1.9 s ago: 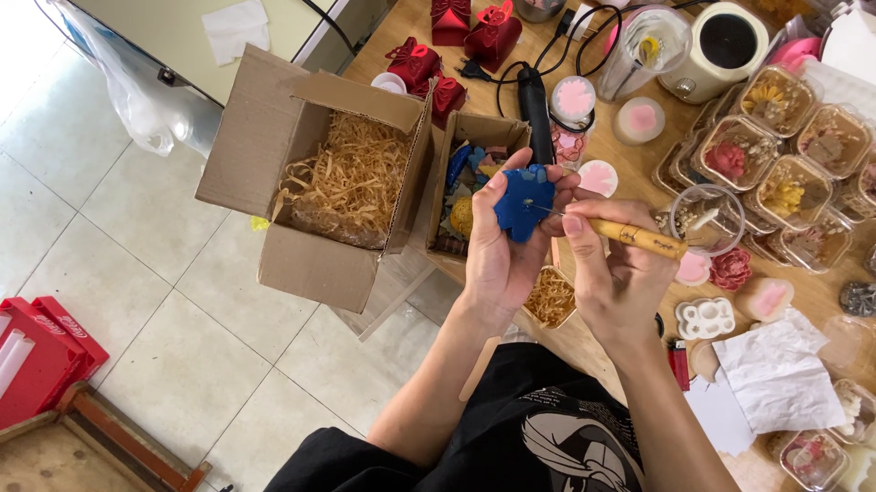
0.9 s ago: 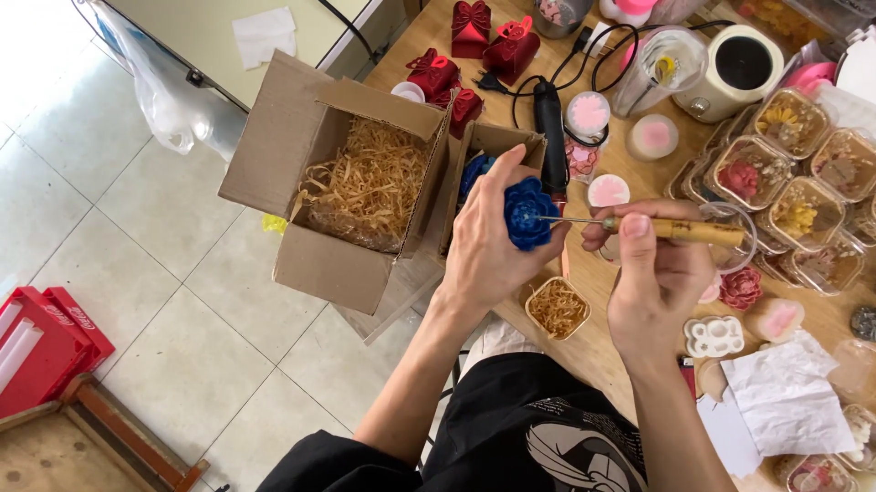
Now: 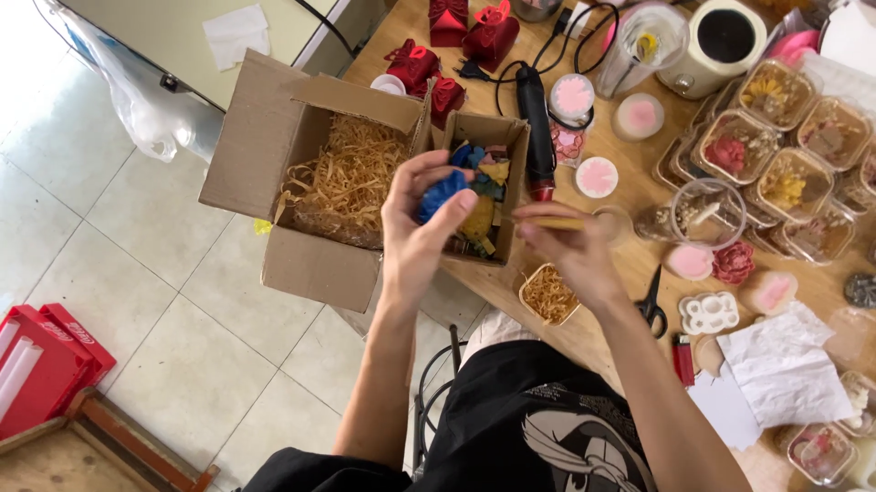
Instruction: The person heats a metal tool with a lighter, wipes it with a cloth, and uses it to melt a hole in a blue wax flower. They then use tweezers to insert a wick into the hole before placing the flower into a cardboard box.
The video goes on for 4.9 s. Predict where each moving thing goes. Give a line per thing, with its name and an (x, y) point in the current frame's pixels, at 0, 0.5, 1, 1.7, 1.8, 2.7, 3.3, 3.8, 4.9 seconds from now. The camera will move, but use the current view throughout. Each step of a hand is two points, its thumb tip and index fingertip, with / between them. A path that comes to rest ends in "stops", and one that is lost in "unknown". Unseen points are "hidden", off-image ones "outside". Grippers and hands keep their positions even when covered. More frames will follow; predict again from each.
blue wax flower: (442, 197) (458, 217) (459, 219) (517, 235) (519, 233) (567, 207) (592, 213) (596, 219) (597, 218)
wooden-handled metal awl: (545, 221) (594, 219) (639, 272) (667, 257) (667, 257) hidden hidden hidden hidden
peach-colored tweezers: (557, 239) (557, 239) (557, 239) hidden hidden (617, 229) (625, 231) (619, 232) (649, 244)
left hand: (471, 195)/(446, 154) (487, 216)/(454, 185) (485, 220)/(465, 191) (518, 233)/(521, 196) (530, 239)/(520, 195) (606, 236)/(564, 154) (633, 239)/(593, 156) (631, 245)/(601, 167) (612, 239)/(603, 160)
right hand: (527, 226)/(521, 212) (561, 220)/(555, 214) (616, 282)/(611, 262) (543, 230)/(545, 231) (543, 228)/(546, 229) (642, 246)/(654, 235) (644, 241)/(654, 223) (645, 239)/(643, 226) (636, 245)/(646, 226)

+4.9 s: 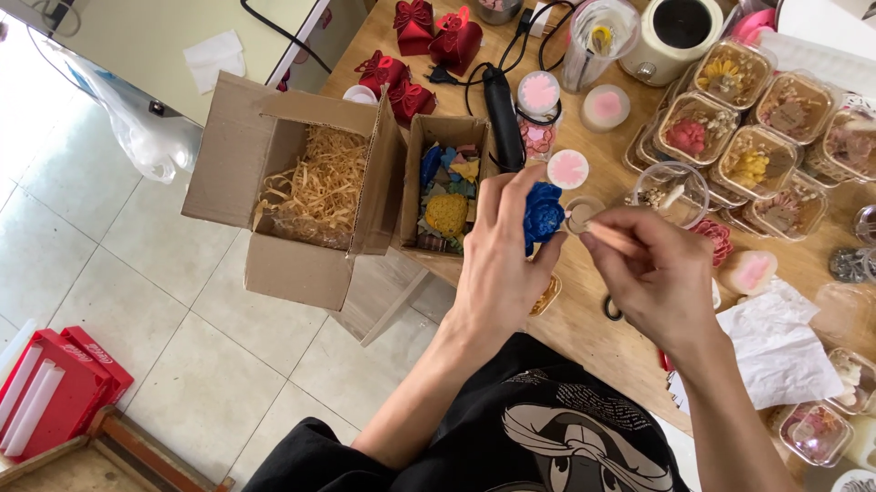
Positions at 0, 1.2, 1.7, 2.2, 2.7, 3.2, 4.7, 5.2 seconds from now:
blue wax flower: (542, 216) (571, 218) (582, 220) (585, 219) stops
peach-colored tweezers: (610, 238) (595, 264) (613, 268) (616, 270) (620, 267) (616, 268) (595, 271) (595, 272)
left hand: (561, 235)/(540, 161) (551, 254)/(574, 174) (577, 252)/(582, 177) (591, 248)/(584, 175) (583, 250)/(582, 173) (582, 249)/(577, 173) (590, 237)/(585, 174) (588, 238)/(582, 172)
right hand: (591, 240)/(600, 221) (570, 244)/(589, 228) (583, 245)/(598, 231) (590, 238)/(608, 232) (592, 237)/(605, 232) (588, 239)/(603, 232) (585, 242)/(594, 241) (588, 239)/(596, 243)

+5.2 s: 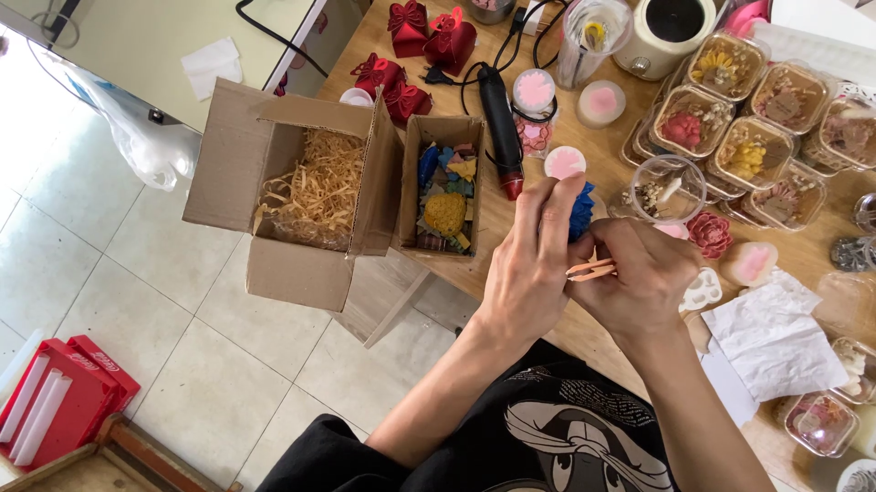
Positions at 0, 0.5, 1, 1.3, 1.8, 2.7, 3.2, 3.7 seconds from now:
blue wax flower: (579, 210) (561, 210) (571, 229) (584, 234) (646, 246) (644, 233) (482, 225) (415, 179)
peach-colored tweezers: (591, 269) (686, 239) (649, 232) (704, 226) (749, 267) (735, 318) (559, 208) (474, 244)
left hand: (584, 236)/(576, 171) (597, 235)/(553, 152) (610, 275)/(586, 185) (610, 268)/(595, 189) (682, 293)/(650, 194) (591, 214)/(670, 211) (444, 217)/(497, 216) (387, 186)/(424, 162)
right hand: (585, 237)/(592, 240) (630, 219)/(635, 206) (585, 233)/(591, 215) (631, 216)/(623, 205) (698, 259)/(674, 273) (687, 295)/(723, 248) (498, 208)/(492, 192) (458, 245)/(442, 248)

